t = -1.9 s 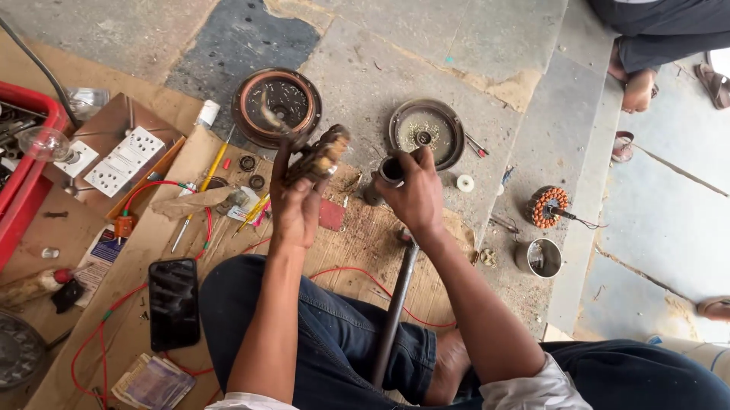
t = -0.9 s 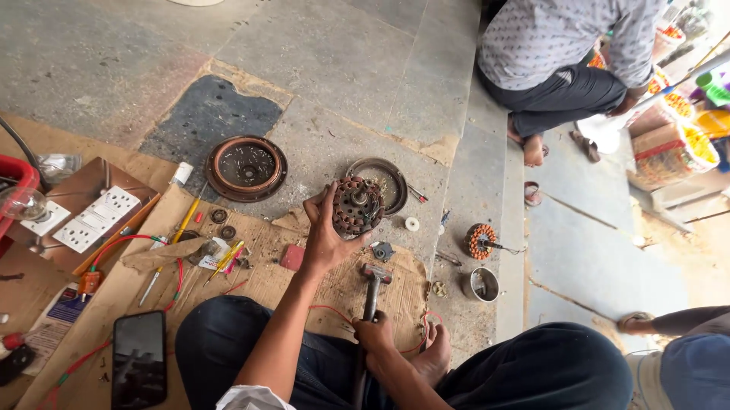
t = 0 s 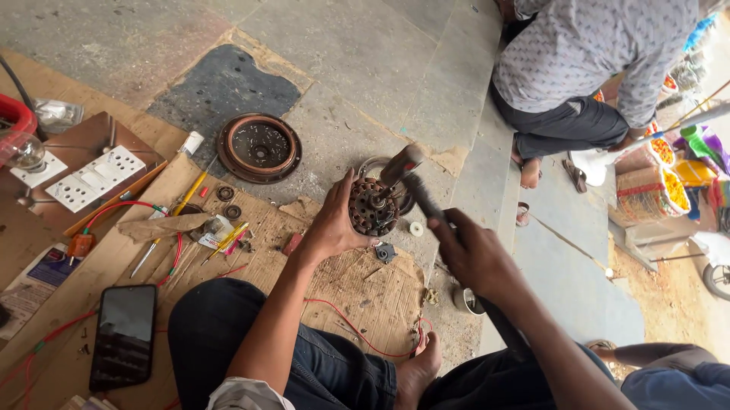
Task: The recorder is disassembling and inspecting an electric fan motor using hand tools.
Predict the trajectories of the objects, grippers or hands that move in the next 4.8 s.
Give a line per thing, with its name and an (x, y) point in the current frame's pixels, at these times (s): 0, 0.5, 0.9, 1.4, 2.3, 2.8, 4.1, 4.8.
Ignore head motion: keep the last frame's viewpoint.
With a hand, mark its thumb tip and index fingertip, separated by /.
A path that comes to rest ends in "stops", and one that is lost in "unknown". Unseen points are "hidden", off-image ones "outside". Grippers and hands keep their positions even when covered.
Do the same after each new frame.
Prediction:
round copper-wound stator: (373, 206) (373, 217) (371, 202) (368, 205) (370, 208) (367, 207) (368, 207) (365, 222)
dark-handled hammer: (447, 231) (459, 245) (431, 243) (465, 227) (646, 260) (604, 166) (479, 241) (387, 274)
left hand: (379, 244)/(347, 167) (377, 251)/(348, 175) (380, 247)/(345, 174) (376, 245)/(342, 172) (376, 245)/(346, 175) (378, 240)/(340, 169) (376, 245)/(339, 176) (374, 249)/(336, 180)
right hand: (436, 219)/(443, 217) (452, 220)/(455, 228) (462, 241)/(472, 226) (446, 242)/(450, 251) (636, 215)/(616, 223) (561, 219)/(557, 202) (447, 253)/(450, 250) (402, 248)/(416, 250)

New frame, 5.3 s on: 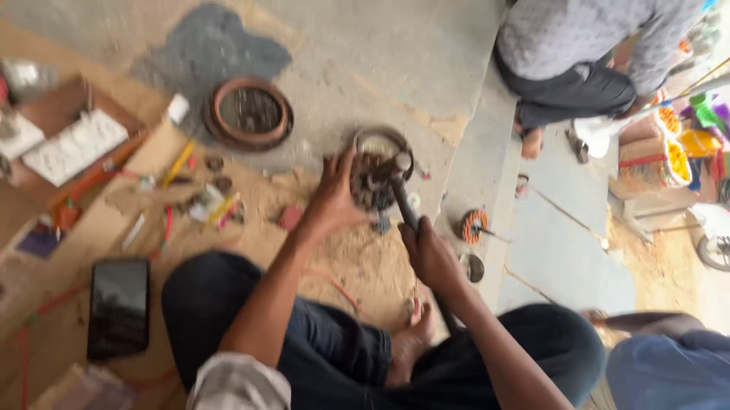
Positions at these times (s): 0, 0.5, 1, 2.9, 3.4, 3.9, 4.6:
round copper-wound stator: (373, 181) (375, 181) (374, 186) (363, 164) stops
dark-handled hammer: (415, 228) (432, 218) (459, 253) (367, 284) (364, 283) (365, 295) (383, 302)
left hand: (381, 218)/(351, 141) (379, 220)/(352, 146) (378, 221)/(351, 148) (29, 246)/(30, 214) outside outside (399, 148)/(402, 135)
right hand: (408, 225)/(420, 227) (435, 227)/(441, 232) (453, 245)/(436, 251) (358, 309)/(354, 297) (350, 288)/(355, 272) (355, 290)/(361, 274) (372, 303)/(376, 280)

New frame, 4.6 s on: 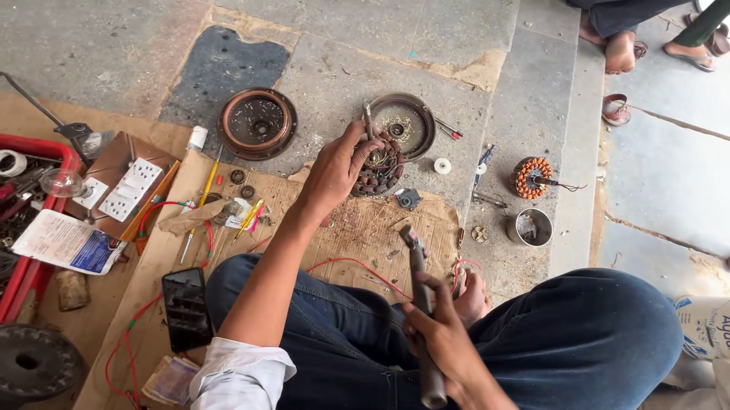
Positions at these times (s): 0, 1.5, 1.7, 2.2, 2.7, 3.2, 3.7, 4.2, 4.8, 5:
dark-handled hammer: (422, 302) (472, 133) (480, 121) (449, 166) (449, 173) (439, 287) (397, 306) stops
thin steel punch rod: (370, 125) (372, 123) (372, 125) (370, 127) (372, 128) (253, 152) (314, 194) (328, 205) (335, 211) (335, 211)
motor shaft with bearing: hidden hidden hidden hidden hidden hidden hidden (370, 168) (456, 190) (463, 206)
left hand: (375, 144)/(375, 131) (372, 147)/(381, 143) (369, 146)/(378, 137) (366, 145)/(377, 139) (362, 150)/(373, 130) (289, 163)/(296, 157) (314, 211)/(308, 205) (327, 213)/(311, 205) (340, 218)/(323, 199) (333, 212)/(322, 204)
right hand: (406, 306)/(412, 280) (459, 197)/(458, 113) (481, 150)/(508, 64) (449, 192)/(449, 119) (434, 207)/(432, 129) (423, 288)/(444, 253) (381, 294)/(387, 260) (371, 177)/(367, 162) (452, 170)/(447, 185) (442, 198)/(452, 209)

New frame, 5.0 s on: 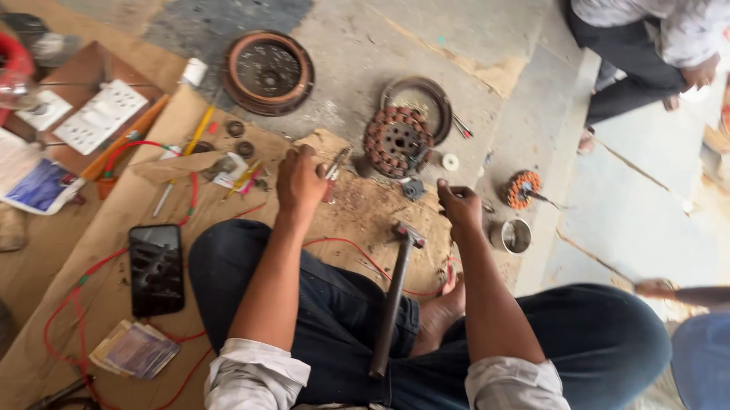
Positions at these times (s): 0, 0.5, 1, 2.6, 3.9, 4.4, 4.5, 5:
round copper-wound stator: (398, 141) (398, 141) (398, 141) (203, 5) (118, 27) stops
thin steel punch rod: (332, 170) (328, 185) stops
motor shaft with bearing: (459, 194) (465, 196) (485, 192) (263, 143) hidden hidden hidden hidden
left hand: (324, 167)/(312, 154) (274, 153)/(259, 131) (263, 131)/(242, 132) (271, 130)/(275, 131) (118, 212)/(104, 228) (161, 214)/(161, 222) (171, 212)/(172, 220) (165, 208)/(176, 202)
right hand: (441, 180)/(445, 193) (449, 192)/(465, 185) (472, 186)/(480, 185) (202, 20)/(180, 40) unknown

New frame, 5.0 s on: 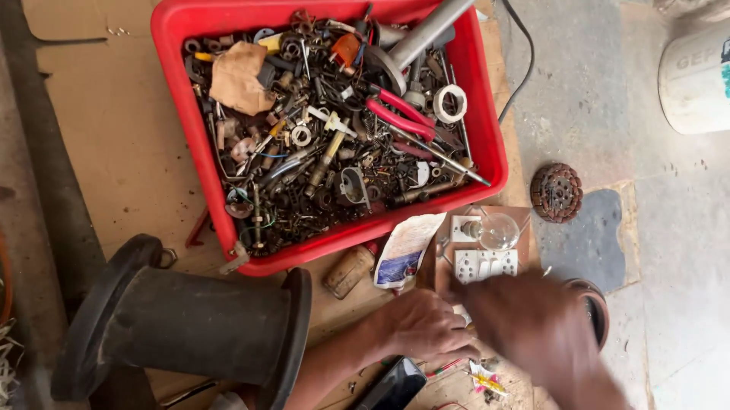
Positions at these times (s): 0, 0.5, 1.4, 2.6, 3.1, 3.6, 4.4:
motor shaft with bearing: hidden hidden hidden (440, 259) (454, 278) (462, 294) (449, 280)
pink-handled pliers: (401, 114) (401, 114) (379, 115) (393, 114) stops
white tape roll: (449, 104) (449, 104) (462, 93) (465, 147) stops
long steel spindle: (445, 158) (427, 145) (427, 174) stops
left hand: (473, 361)/(461, 339) (475, 354)/(442, 336) (480, 353)/(449, 333) (419, 226)/(460, 231) (442, 250)/(469, 257) (464, 268)/(483, 273) (472, 301)/(474, 260)
right hand: (475, 301)/(471, 296) (427, 174)/(443, 120) (416, 108)/(408, 80) (447, 322)/(449, 304) (440, 340)/(430, 343) (474, 343)/(463, 336) (495, 331)/(521, 314)

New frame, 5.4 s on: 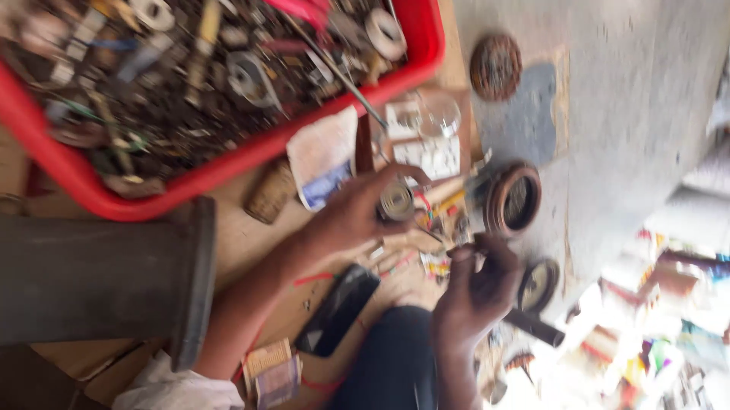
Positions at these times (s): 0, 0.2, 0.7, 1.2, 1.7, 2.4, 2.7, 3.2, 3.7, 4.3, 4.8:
short steel pipe: (534, 327) (534, 327) (534, 327) (522, 308) (524, 316) (484, 277) (520, 289) (449, 263) (475, 275) (452, 278) (452, 278)
motor shaft with bearing: (395, 203) (403, 202) (397, 186) (413, 211) (411, 213) (414, 219) (414, 213) (403, 214) (392, 189) (395, 208) (369, 177)
left hand: (418, 225)/(423, 177) (427, 228)/(428, 189) (416, 210)/(421, 160) (429, 233)/(424, 188) (418, 233)/(420, 190) (418, 242)/(426, 197) (414, 244)/(419, 184) (409, 237)/(409, 192) (407, 186)/(413, 164) (394, 178)/(414, 170) (388, 155)/(396, 144)
right hand: (456, 249)/(476, 238) (489, 258)/(494, 246) (506, 258)/(515, 248) (525, 338)/(534, 324) (489, 358)/(523, 318) (429, 312)/(474, 281) (437, 311)/(489, 281) (424, 306)/(470, 263) (457, 298)/(496, 275) (398, 276)/(370, 299) (397, 285)/(396, 281)

